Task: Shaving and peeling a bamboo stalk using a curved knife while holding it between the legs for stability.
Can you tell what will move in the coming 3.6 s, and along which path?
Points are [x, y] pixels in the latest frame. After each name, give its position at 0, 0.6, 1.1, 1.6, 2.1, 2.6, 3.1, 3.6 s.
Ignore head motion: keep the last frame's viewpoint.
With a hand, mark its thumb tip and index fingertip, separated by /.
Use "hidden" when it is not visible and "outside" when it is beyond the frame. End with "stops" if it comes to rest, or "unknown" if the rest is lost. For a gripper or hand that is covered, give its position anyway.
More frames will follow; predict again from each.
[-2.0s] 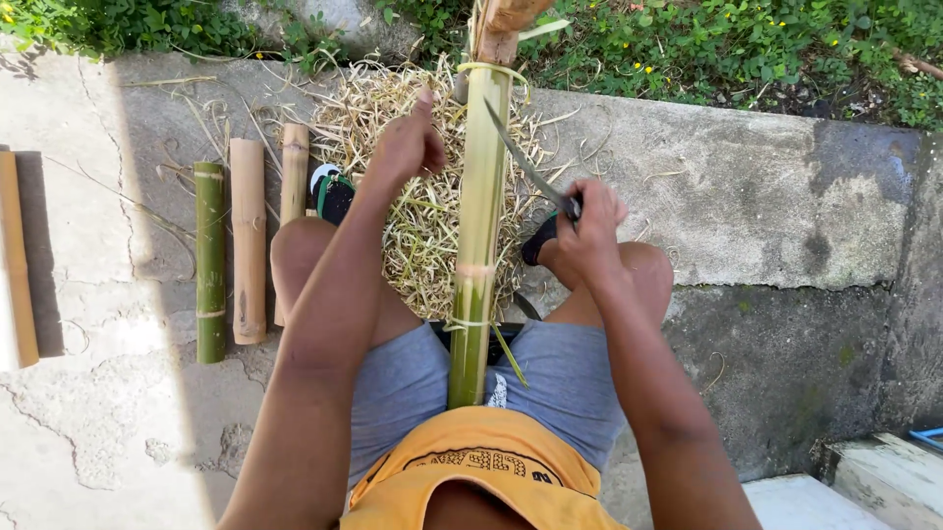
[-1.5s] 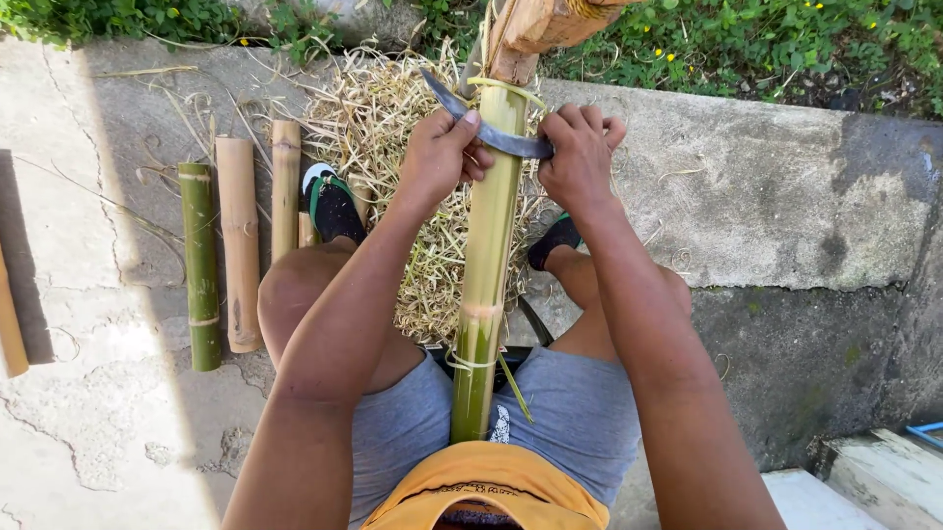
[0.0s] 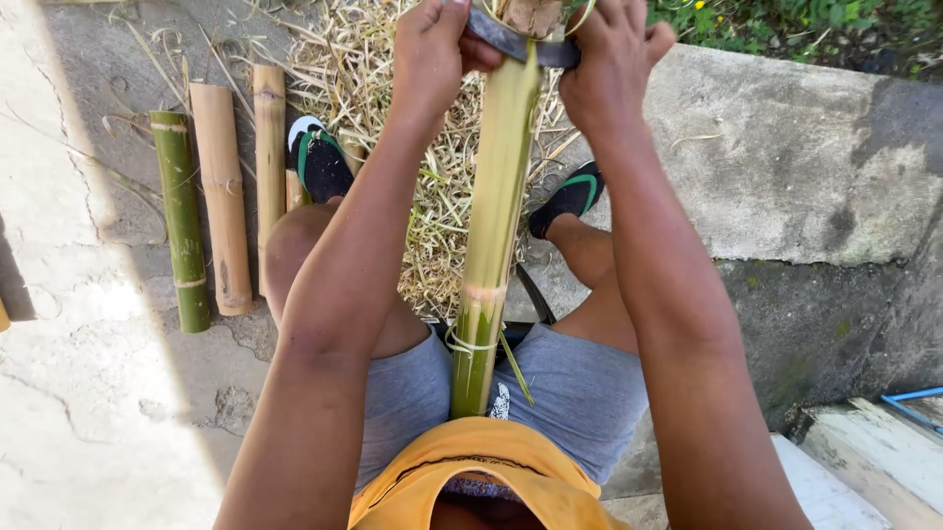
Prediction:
curved knife: [533, 52] [523, 101] [526, 101] [529, 37] [632, 137] [584, 205] [517, 217] [507, 159]
long partly peeled bamboo stalk: [491, 236] [491, 236] [491, 236] [491, 236] [491, 223] stops
left hand: [456, 4]/[480, 37] [452, 42]/[473, 80] [452, 47]/[473, 81] outside/[478, 15] [525, 270]/[475, 196] [508, 254]/[483, 210] [449, 170]/[462, 195] [434, 115]/[453, 142]
right hand: [588, 53]/[572, 34] [578, 92]/[565, 86] [579, 94]/[568, 87] [589, 39]/[571, 23] [627, 172]/[629, 167] [605, 218]/[601, 214] [562, 222]/[552, 210] [560, 147]/[549, 148]

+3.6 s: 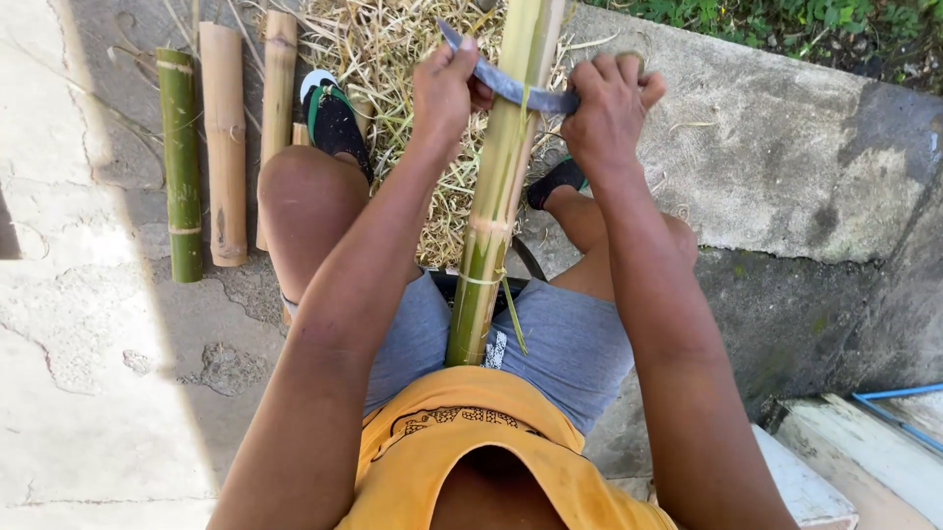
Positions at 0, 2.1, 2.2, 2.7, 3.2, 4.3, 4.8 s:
curved knife: [533, 99] [542, 97] [537, 105] [543, 57] hidden [548, 36] outside
left hand: [467, 43]/[482, 74] [473, 37]/[489, 65] [468, 49]/[485, 79] outside/[485, 30] outside outside/[499, 0] outside
right hand: [585, 94]/[575, 92] [590, 87]/[583, 79] [584, 104]/[577, 93] [597, 53]/[585, 50] unknown

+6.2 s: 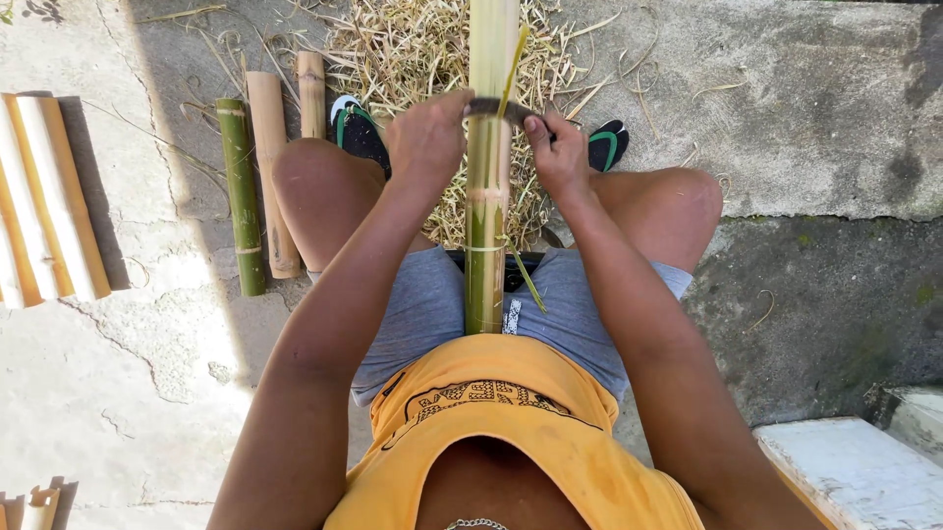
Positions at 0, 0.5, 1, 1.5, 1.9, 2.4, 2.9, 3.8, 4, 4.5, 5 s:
curved knife: [519, 113] [509, 103] [503, 6] [507, 130] [504, 168] [499, 13] [500, 99] [498, 202] [499, 259] [513, 86] [502, 233]
left hand: [455, 105]/[471, 95] [451, 97]/[454, 102] [446, 7]/[437, 13] [450, 128]/[452, 127] [449, 170]/[452, 171] [444, 21]/[434, 32] [443, 97]/[446, 106] [443, 200]/[444, 205] [446, 254]/[448, 254] [457, 76]/[455, 82] [450, 235]/[450, 236]
right hand: [529, 119]/[538, 140] [521, 105]/[536, 126] [516, 9]/[545, 35] [518, 136]/[539, 153] [518, 164]/[540, 184] [509, 22]/[539, 43] [512, 102]/[540, 121] [511, 205]/[532, 217] [516, 249]/[534, 263] [528, 93]/[546, 118] [519, 233]/[530, 249]

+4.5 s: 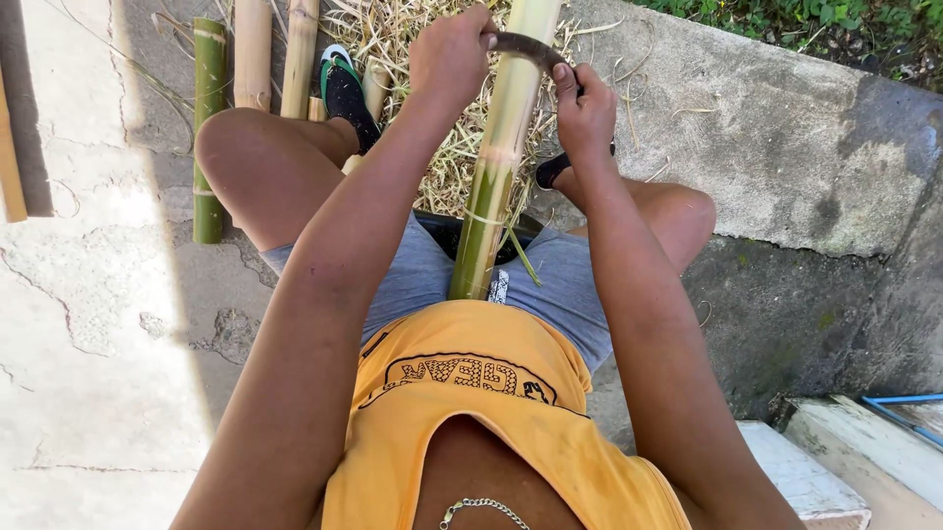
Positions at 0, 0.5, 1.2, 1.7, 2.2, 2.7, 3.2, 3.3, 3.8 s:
curved knife: [544, 56] [505, 206] [547, 18] [527, 106] [522, 117] [509, 195] [562, 71] [548, 77] [545, 31]
long partly peeled bamboo stalk: [508, 115] [508, 115] [508, 115] [508, 115] [508, 115] [508, 115] [499, 94] stops
left hand: [490, 31]/[485, 37] [455, 199]/[453, 200] outside [473, 88]/[476, 86] [471, 104]/[469, 101] [452, 195]/[453, 193] [504, 184]/[465, 139] [508, 188]/[464, 141] [485, 17]/outside
right hand: [558, 68]/[567, 97] [520, 209]/[525, 227] [565, 38]/[551, 67] [538, 122]/[532, 143] [531, 132]/[527, 155] [524, 198]/[522, 217] [588, 102]/[570, 128] [573, 101]/[560, 128] [560, 44]/[566, 77]

